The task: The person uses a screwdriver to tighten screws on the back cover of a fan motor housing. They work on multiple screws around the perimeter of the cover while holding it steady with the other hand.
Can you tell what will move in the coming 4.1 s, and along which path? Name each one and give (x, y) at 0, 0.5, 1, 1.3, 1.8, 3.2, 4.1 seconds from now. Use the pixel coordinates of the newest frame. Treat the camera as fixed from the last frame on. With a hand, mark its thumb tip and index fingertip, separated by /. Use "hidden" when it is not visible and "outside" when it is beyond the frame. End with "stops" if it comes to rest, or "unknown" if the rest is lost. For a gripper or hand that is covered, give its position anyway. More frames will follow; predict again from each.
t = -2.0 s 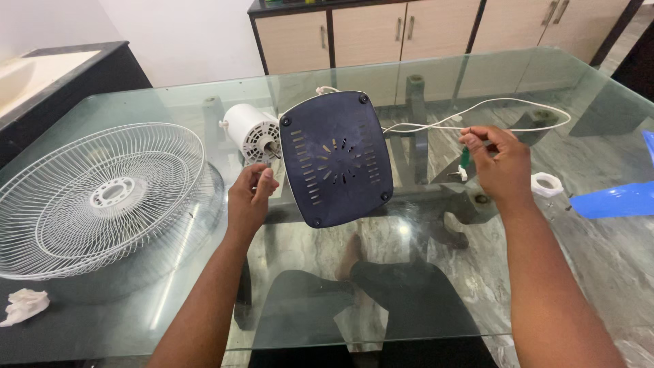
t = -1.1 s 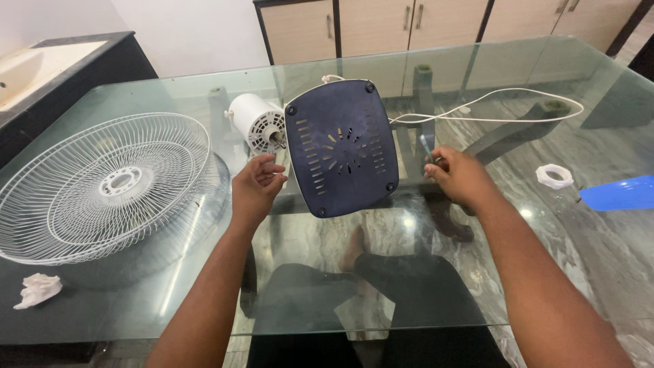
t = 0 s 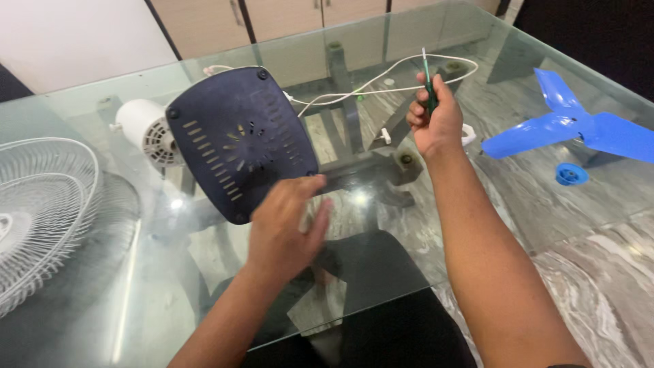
green screwdriver: (429, 88) (548, 90) (596, 116) (590, 119) (579, 117) (592, 102) (517, 166)
left hand: (325, 203)/(318, 183) (457, 183)/(469, 153) (478, 161)/(486, 159) (476, 144)/(498, 130) (483, 142)/(498, 136) (420, 199)/(431, 158) (279, 196)/(271, 172)
right hand: (440, 76)/(424, 80) (550, 87)/(552, 72) (609, 105)/(589, 82) (604, 114)/(579, 92) (592, 109)/(569, 98) (571, 81)/(553, 106) (505, 172)/(505, 167)

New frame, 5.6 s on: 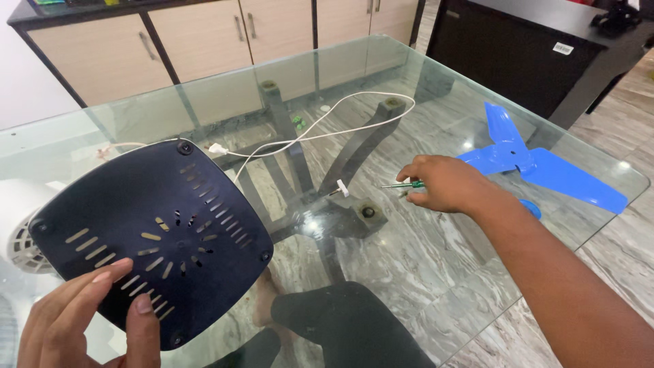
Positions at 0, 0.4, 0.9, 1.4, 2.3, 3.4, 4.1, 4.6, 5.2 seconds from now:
green screwdriver: (409, 185) (394, 199) (390, 157) (400, 167) (394, 166) (57, 208) (74, 233) (56, 246) (18, 250)
fan body with navy base and white motor: (153, 240) (153, 240) (153, 240) (153, 240) (153, 240) (175, 243) (152, 237) stops
long metal bolt: (404, 194) (388, 207) (388, 191) (387, 177) (359, 179) stops
left hand: (142, 295)/(105, 275) (141, 295)/(103, 274) (143, 296)/(105, 277) (127, 298)/(83, 275) (133, 286)/(95, 272) (115, 264)/(32, 236) (91, 276)/(16, 240) (101, 275)/(32, 238) (99, 276)/(32, 236)
right hand: (413, 202)/(403, 182) (394, 215)/(386, 201) (383, 166)/(385, 154) (391, 178)/(393, 165) (381, 174)/(385, 162) (41, 225)/(43, 199) (52, 228)/(70, 220) (30, 259)/(50, 236) (48, 272)/(39, 241)

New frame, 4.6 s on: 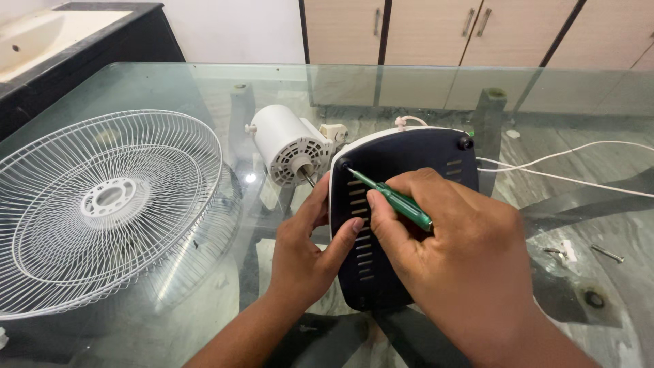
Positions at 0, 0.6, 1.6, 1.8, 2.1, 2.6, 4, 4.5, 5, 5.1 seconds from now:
green screwdriver: (394, 200) (371, 191) (382, 193) (379, 194) (359, 181) (376, 188) (377, 204) (384, 211) (368, 208) (367, 207)
left hand: (360, 224)/(331, 171) (360, 225)/(334, 170) (359, 224)/(334, 169) (358, 227)/(332, 172) (356, 224)/(331, 169) (358, 225)/(333, 169) (308, 178)/(337, 147) (319, 184)/(344, 151) (327, 183)/(345, 146) (327, 183)/(346, 145)
right hand: (373, 202)/(393, 190) (381, 218)/(388, 192) (379, 208)/(390, 187) (376, 207)/(387, 187) (378, 218)/(375, 189) (379, 206)/(388, 184) (378, 219)/(389, 198) (371, 218)/(388, 203) (363, 224)/(375, 203) (361, 224)/(373, 201)

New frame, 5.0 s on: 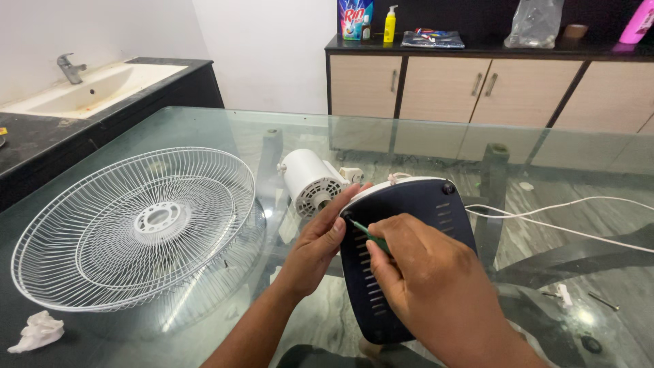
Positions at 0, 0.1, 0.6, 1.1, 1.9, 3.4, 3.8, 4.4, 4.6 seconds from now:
green screwdriver: (373, 237) (373, 238) (381, 230) (377, 231) (384, 246) (388, 245) (383, 244) (374, 243) (372, 243)
left hand: (342, 218)/(359, 188) (342, 217)/(360, 188) (361, 242)/(365, 190) (363, 247)/(362, 188) (359, 229)/(364, 192) stops
right hand: (369, 250)/(379, 234) (368, 251)/(378, 233) (390, 255)/(380, 237) (378, 249)/(388, 228) (369, 257)/(375, 227) (376, 254)/(381, 232) (376, 251)/(404, 233) (368, 270)/(369, 229) (368, 267)/(372, 236)

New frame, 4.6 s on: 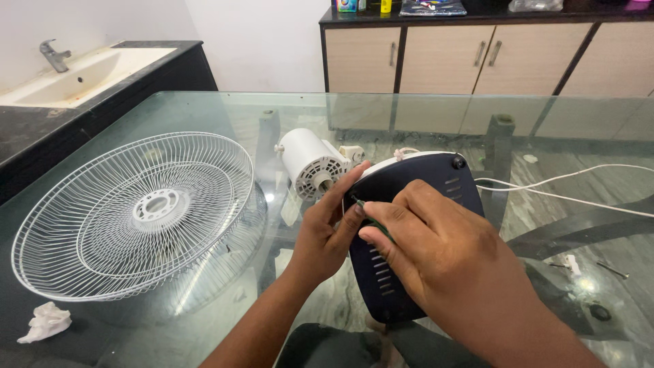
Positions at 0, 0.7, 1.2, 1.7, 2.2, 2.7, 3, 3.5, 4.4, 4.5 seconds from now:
green screwdriver: (373, 219) (369, 209) (351, 208) (359, 212) (365, 214) (365, 207) (360, 209) (359, 204) (354, 221) (356, 224)
left hand: (363, 208)/(363, 167) (360, 209)/(360, 169) (358, 209)/(357, 168) (359, 209)/(358, 168) (360, 210)/(356, 170) (358, 205)/(354, 164) (355, 208)/(354, 167) (355, 208)/(352, 167) (341, 208)/(340, 193) (342, 210)/(343, 194)
right hand: (369, 244)/(372, 211) (376, 234)/(373, 182) (373, 242)/(361, 208) (360, 242)/(364, 216) (378, 235)/(364, 215) (370, 227)/(370, 195) (376, 251)/(366, 225) (380, 226)/(376, 203) (368, 249)/(368, 236) (358, 258)/(359, 243)

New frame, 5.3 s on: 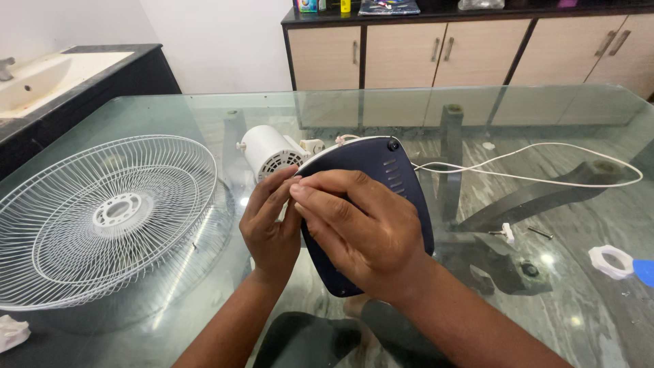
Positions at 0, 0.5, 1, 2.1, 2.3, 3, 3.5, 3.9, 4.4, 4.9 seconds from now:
green screwdriver: (297, 184) (297, 177) (302, 182) (305, 180) (307, 188) (308, 185) (316, 182) (315, 181) (314, 182) (320, 181)
fan body with navy base and white motor: (360, 212) (345, 209) (348, 210) (355, 209) stops
left hand: (303, 189)/(299, 176) (294, 186)/(279, 166) (300, 188)/(285, 164) (299, 187)/(294, 171) stops
right hand: (302, 209)/(297, 187) (310, 185)/(317, 172) (310, 202)/(314, 185) (332, 196)/(317, 178) (314, 209)/(319, 190) (324, 207)/(317, 189) (337, 198)/(322, 175) (337, 197)/(329, 185) (337, 192)/(321, 176) (336, 191)/(332, 177)

